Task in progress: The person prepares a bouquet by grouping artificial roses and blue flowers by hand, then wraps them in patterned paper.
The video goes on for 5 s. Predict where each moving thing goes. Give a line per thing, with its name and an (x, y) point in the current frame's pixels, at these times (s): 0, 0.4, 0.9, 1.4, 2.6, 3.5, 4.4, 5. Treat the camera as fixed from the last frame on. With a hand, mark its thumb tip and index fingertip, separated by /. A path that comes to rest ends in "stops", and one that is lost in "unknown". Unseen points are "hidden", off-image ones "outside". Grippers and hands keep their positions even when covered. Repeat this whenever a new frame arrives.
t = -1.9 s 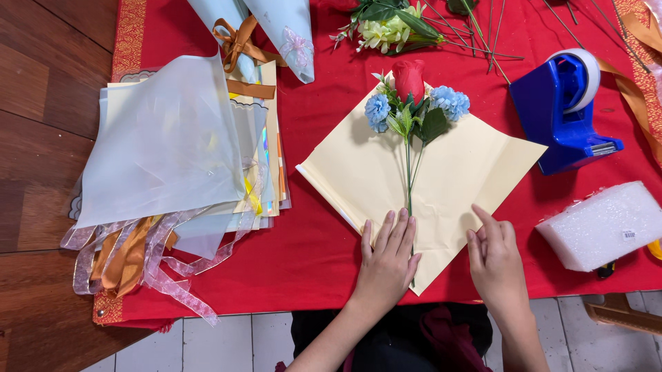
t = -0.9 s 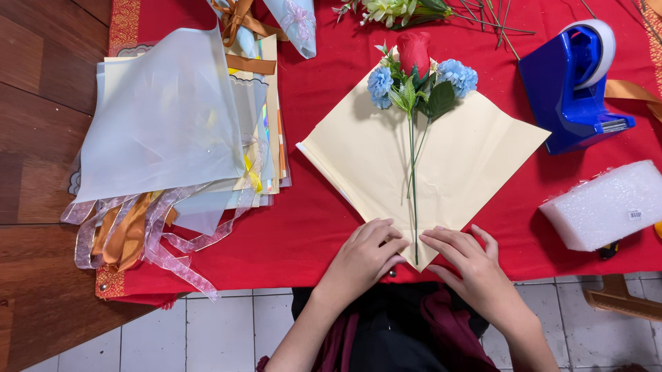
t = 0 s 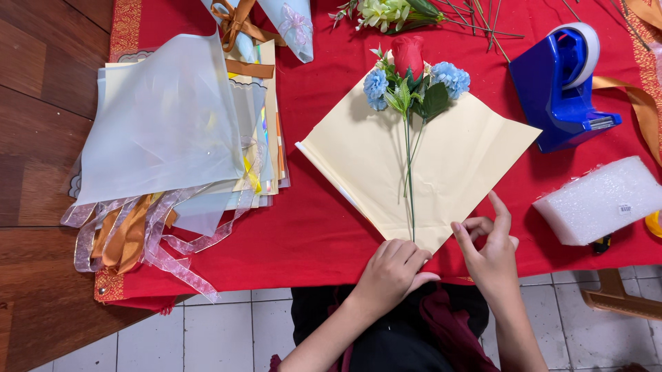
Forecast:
cream wrapping paper with orange hearts: (414, 160) (407, 156) (404, 154) (397, 153) (407, 156) (399, 158) stops
bunch of red rose and blue flowers: (412, 85) (408, 83) (407, 76) (405, 74) (405, 81) (401, 75) (392, 73) (389, 74)
left hand: (441, 277)/(423, 258) (423, 258)/(421, 237) (419, 256)/(418, 234) (421, 258)/(416, 235) (411, 261)/(415, 236) (390, 102)/(377, 104) (385, 104)/(386, 106) (382, 112)/(382, 106)
right hand: (453, 226)/(489, 194) (435, 218)/(462, 184) (427, 193)/(422, 184) (399, 165)/(407, 134) (423, 253)/(454, 219) (423, 254)/(411, 232) (442, 243)/(439, 222) (409, 159)/(449, 115)

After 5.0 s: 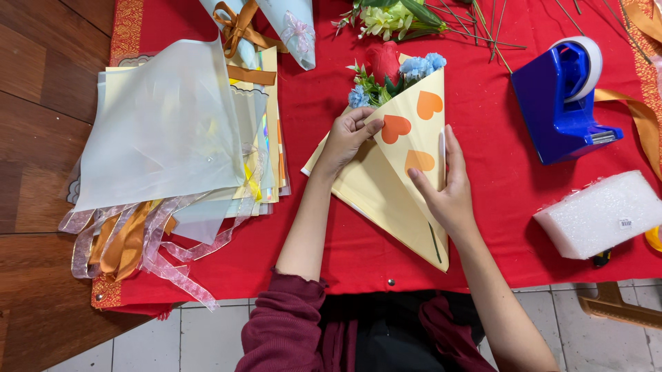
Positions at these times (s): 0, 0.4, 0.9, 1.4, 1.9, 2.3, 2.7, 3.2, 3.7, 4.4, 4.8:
left hand: (383, 121)/(383, 115) (377, 113)/(373, 107) (409, 201)/(406, 195) (424, 227)/(414, 224) (443, 260)/(419, 236) (438, 262)/(422, 235) (442, 260)/(422, 236) (346, 228)/(353, 204) (347, 163)/(349, 154) (419, 145)/(438, 114) (407, 209)/(379, 182)
right hand: (410, 170)/(450, 127) (404, 173)/(441, 124) (411, 172)/(446, 125) (405, 177)/(438, 126) (403, 170)/(437, 130) (423, 175)/(433, 139) (421, 210)/(434, 176) (417, 208)/(428, 177) (418, 209)/(427, 177) (429, 195)/(430, 191) (435, 191)/(435, 196)

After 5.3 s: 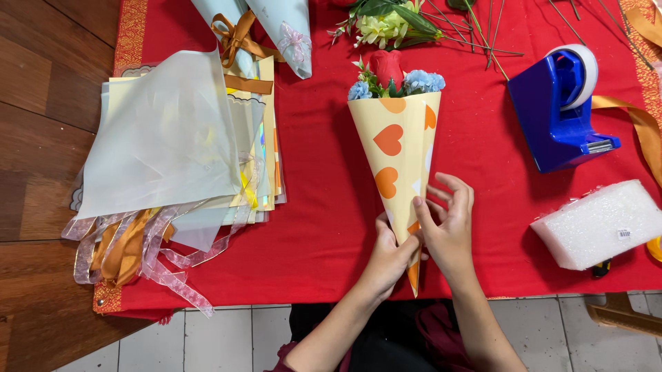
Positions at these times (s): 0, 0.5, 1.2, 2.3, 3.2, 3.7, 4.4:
cream wrapping paper with orange hearts: (399, 167) (401, 164) (426, 132) (396, 166) (395, 169) (395, 168) (400, 168)
bunch of red rose and blue flowers: (390, 84) (395, 85) (427, 11) (403, 86) stops
left hand: (423, 230)/(399, 210) (431, 236)/(408, 213) (428, 206)/(410, 182) (416, 232)/(404, 223) (417, 236)/(410, 232) (420, 238)/(408, 232) (410, 248)/(412, 244)
right hand: (417, 199)/(439, 177) (364, 178)/(439, 114) (394, 157)/(495, 122) (420, 154)/(431, 127) (415, 128)/(429, 118) (412, 169)/(413, 162) (422, 193)/(425, 198)

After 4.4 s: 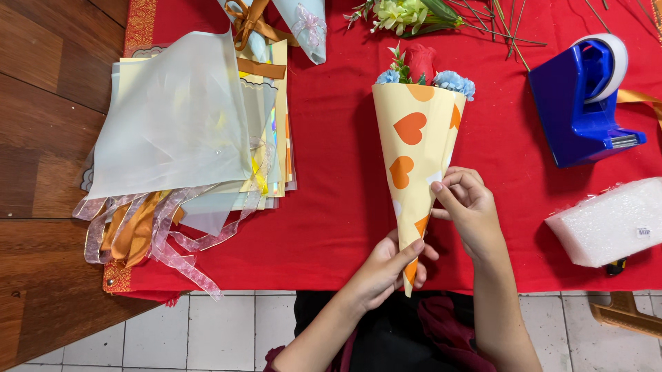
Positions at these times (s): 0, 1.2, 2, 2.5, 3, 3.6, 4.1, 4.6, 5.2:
bunch of red rose and blue flowers: (422, 76) (421, 75) (422, 78) (421, 78) (420, 75) (427, 77) (429, 77) (406, 72) (420, 75)
left hand: (423, 239)/(424, 236) (413, 244)/(400, 261) (416, 248)/(408, 257) (414, 247)/(403, 261) (416, 242)/(397, 267) (419, 247)/(413, 258) (417, 243)/(421, 254) (415, 241)/(416, 252) (420, 245)/(418, 261)
right hand: (437, 184)/(440, 190) (422, 194)/(380, 182) (431, 152)/(441, 158) (460, 91)/(455, 87) (456, 79)/(454, 81) (385, 73)/(395, 85) (363, 93)/(374, 78) (406, 46)/(407, 53) (423, 199)/(449, 167)

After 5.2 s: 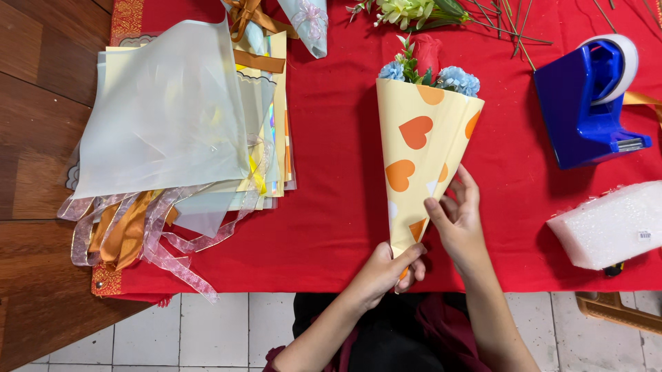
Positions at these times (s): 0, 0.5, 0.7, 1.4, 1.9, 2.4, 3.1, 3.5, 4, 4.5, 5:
cream wrapping paper with orange hearts: (420, 157) (420, 149) (417, 140) (424, 154) (414, 148) (411, 147) (405, 150) stops
bunch of red rose and blue flowers: (426, 70) (422, 59) (419, 50) (419, 62) stops
left hand: (424, 245)/(423, 262) (420, 301)/(392, 309) (392, 242)/(380, 241) (412, 254)/(391, 232) (434, 263)/(416, 249) (420, 255)/(415, 247) (408, 259)/(423, 247) (399, 269)/(415, 251) (423, 273)/(425, 241) (426, 241)/(429, 231) (424, 247)/(427, 234)
right hand: (429, 199)/(455, 166) (427, 183)/(454, 151) (419, 175)/(456, 141) (427, 177)/(469, 147) (480, 196)/(514, 166) (476, 215)/(475, 201) (445, 220)/(444, 195) (433, 221)/(446, 188) (439, 215)/(448, 183) (475, 171)/(488, 141) (441, 183)/(466, 155)

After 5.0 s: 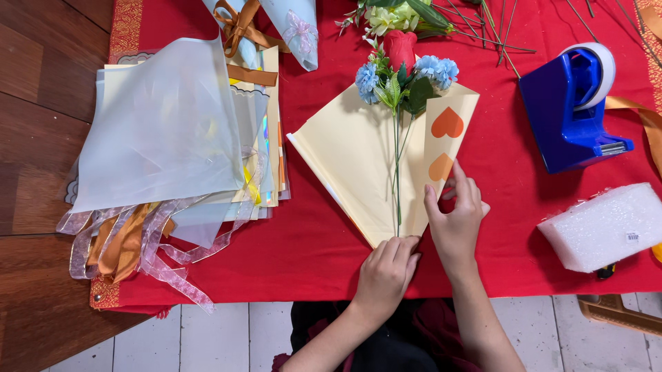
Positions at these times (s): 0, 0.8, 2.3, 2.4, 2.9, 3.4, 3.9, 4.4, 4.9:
cream wrapping paper with orange hearts: (395, 160) (384, 155) (379, 153) (379, 152) (377, 152) (375, 152) (373, 156) (372, 155) (372, 161)
bunch of red rose and blue flowers: (402, 77) (391, 74) stops
left hand: (415, 253)/(417, 240) (393, 177)/(388, 157) (395, 267)/(390, 268) (406, 270)/(389, 263) (392, 261)/(388, 260) (386, 266)/(389, 253) (389, 286)/(390, 264) (392, 261)/(382, 242) (396, 260)/(384, 248)
right hand: (430, 189)/(453, 162) (394, 197)/(403, 163) (396, 223)/(395, 195) (395, 222)/(394, 194) (391, 221)/(391, 192) (386, 220)/(386, 192) stops

